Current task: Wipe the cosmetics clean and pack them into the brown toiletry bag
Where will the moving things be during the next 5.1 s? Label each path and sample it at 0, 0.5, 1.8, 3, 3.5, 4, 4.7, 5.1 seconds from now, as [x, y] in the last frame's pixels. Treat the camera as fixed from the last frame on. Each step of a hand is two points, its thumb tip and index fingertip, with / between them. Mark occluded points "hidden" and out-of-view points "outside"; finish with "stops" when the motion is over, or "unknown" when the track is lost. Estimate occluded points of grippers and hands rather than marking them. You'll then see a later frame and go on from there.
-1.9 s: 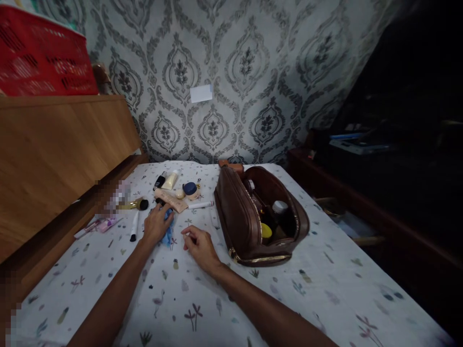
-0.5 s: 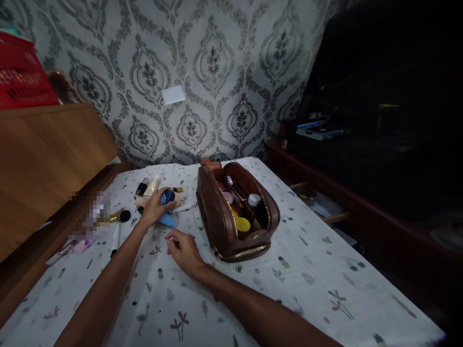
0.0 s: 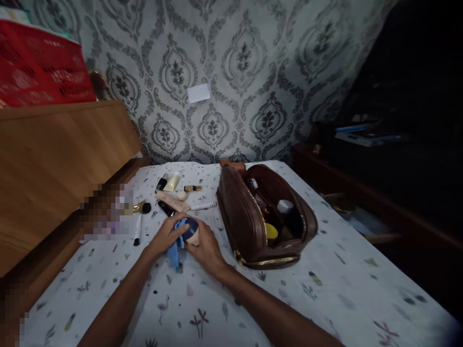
blue cleaning cloth: [174, 250] [190, 235] [182, 240] [187, 244] [182, 243] [181, 241] [179, 244] [180, 246]
peach jar with navy lid: [190, 231] [195, 233] [191, 234] [202, 223] [195, 221] stops
left hand: [189, 223]/[192, 220] [197, 231]/[199, 221] [191, 230]/[191, 225] [200, 241]/[197, 220] [195, 233]/[187, 217] [193, 231]/[188, 215] [191, 230]/[189, 216] [191, 228]/[191, 215]
right hand: [188, 242]/[190, 220] [190, 241]/[190, 223] [188, 243]/[189, 225] [192, 229]/[197, 218] [196, 222]/[199, 213] stops

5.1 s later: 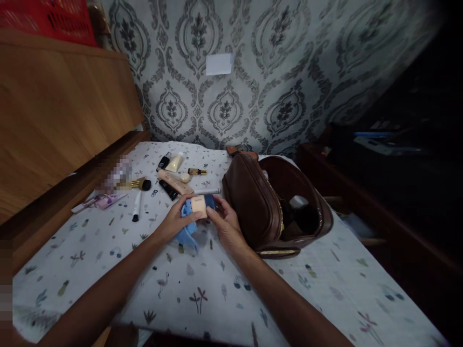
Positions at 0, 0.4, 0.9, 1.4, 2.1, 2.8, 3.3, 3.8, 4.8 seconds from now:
blue cleaning cloth: [187, 227] [185, 228] [187, 224] [187, 227] [184, 236] [189, 235] [246, 202] [257, 187] [255, 186]
peach jar with navy lid: [202, 205] [202, 206] [204, 207] [200, 207] [193, 220] [199, 211] [286, 168] [274, 160] [253, 165]
left hand: [202, 211]/[198, 197] [199, 210]/[198, 198] [201, 218]/[199, 198] [201, 215]/[199, 197] [194, 199]/[198, 202] [193, 183]/[197, 191] [257, 159]/[258, 172] [260, 193]/[272, 194] [258, 193]/[273, 192]
right hand: [207, 207]/[209, 195] [205, 208]/[207, 199] [211, 203]/[207, 202] [207, 207]/[207, 199] [193, 227]/[195, 207] [193, 223]/[201, 187] [280, 173]/[290, 144] [267, 168]/[277, 151] [253, 178]/[261, 160]

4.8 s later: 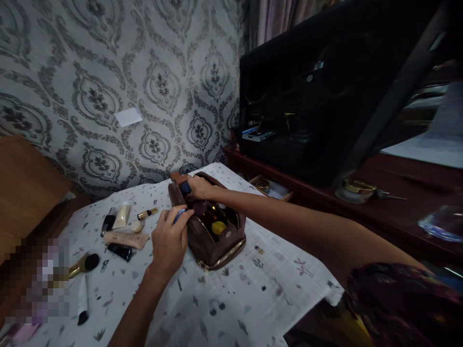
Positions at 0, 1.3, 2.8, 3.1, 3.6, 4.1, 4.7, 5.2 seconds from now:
blue cleaning cloth: [179, 214] hidden hidden hidden [97, 273] [99, 290] [117, 285] [131, 280]
small round black jar: [92, 261] [92, 261] [92, 261] [100, 258] [95, 260] [109, 271] [150, 271] [149, 270]
left hand: [182, 219]/[194, 211] [120, 258]/[127, 250] [103, 259]/[99, 247] [97, 262]/[97, 254] [100, 261]/[102, 257] [106, 256]/[111, 254] [142, 255]/[146, 262] [134, 294]/[138, 265]
right hand: [189, 200]/[189, 182] [139, 277]/[133, 273] [146, 278]/[140, 280] [145, 280]/[141, 283] [146, 279]/[141, 283] [146, 279]/[141, 281] [144, 283]/[142, 264] [151, 279]/[146, 264]

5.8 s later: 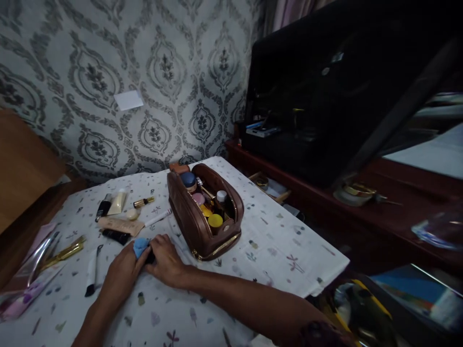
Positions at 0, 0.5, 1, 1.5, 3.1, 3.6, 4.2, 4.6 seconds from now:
blue cleaning cloth: [140, 247] [132, 245] [138, 251] [145, 247] [130, 250] [98, 252] [56, 255] [80, 253]
small round black jar: [150, 255] [147, 255] [150, 249] [154, 244] [143, 247] [141, 242] stops
shiny gold cosmetic tube: [67, 253] [67, 253] [67, 253] [67, 253] [67, 253] [67, 253] [67, 253] [86, 255]
left hand: [148, 248]/[150, 245] [143, 243]/[139, 256] [150, 251]/[148, 236] [153, 247]/[146, 247] [138, 245]/[139, 237] unknown
right hand: [144, 268]/[146, 252] [141, 269]/[143, 249] [148, 261]/[144, 238] [149, 255]/[147, 235] [150, 255]/[142, 244] [138, 274]/[136, 265] [143, 266]/[135, 265] [143, 266]/[134, 266]

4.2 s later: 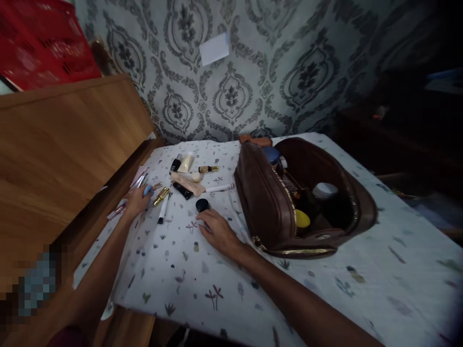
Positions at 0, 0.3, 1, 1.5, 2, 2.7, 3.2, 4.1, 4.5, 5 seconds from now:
blue cleaning cloth: [147, 190] [159, 194] [185, 207] [189, 206] [187, 210] [193, 212] [183, 208] [176, 206] [178, 206] [178, 202]
shiny gold cosmetic tube: [161, 197] [168, 202] [185, 214] [199, 224] [201, 222] [204, 221] [202, 217] [189, 217] stops
left hand: [152, 191]/[156, 191] [164, 195]/[161, 195] [185, 212]/[184, 204] [193, 207]/[190, 211] [193, 207]/[192, 208] [198, 211]/[195, 211] [190, 204]/[190, 210] [187, 198]/[183, 202] [190, 200]/[185, 202] [188, 197]/[184, 199]

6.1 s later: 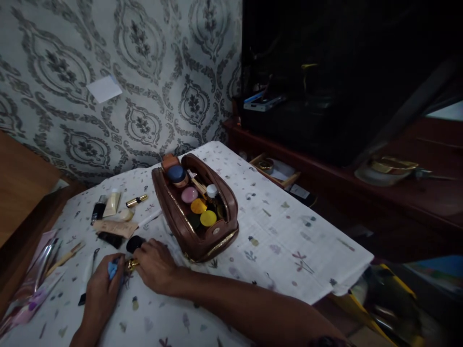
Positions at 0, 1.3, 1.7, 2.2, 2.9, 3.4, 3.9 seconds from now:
blue cleaning cloth: [112, 269] [90, 219] [91, 216] [86, 219] [104, 234] [96, 216] [86, 224]
shiny gold cosmetic tube: [132, 264] [127, 263] [131, 258] [136, 252] stops
long beige squeeze tube: [116, 227] [116, 227] [116, 227] [116, 227] [121, 226] [129, 215] [129, 215]
small black bottle: [98, 211] [98, 211] [98, 211] [92, 215] [88, 222] [96, 214] [99, 232]
left hand: [124, 260]/[123, 260] [93, 217]/[89, 219] [99, 215]/[93, 219] [91, 222]/[86, 223] [101, 242]/[106, 230] [98, 219]/[93, 216] [94, 222]/[88, 229]
right hand: [135, 266]/[136, 262] [140, 261]/[133, 262] [142, 257]/[140, 259] [146, 251]/[144, 252] stops

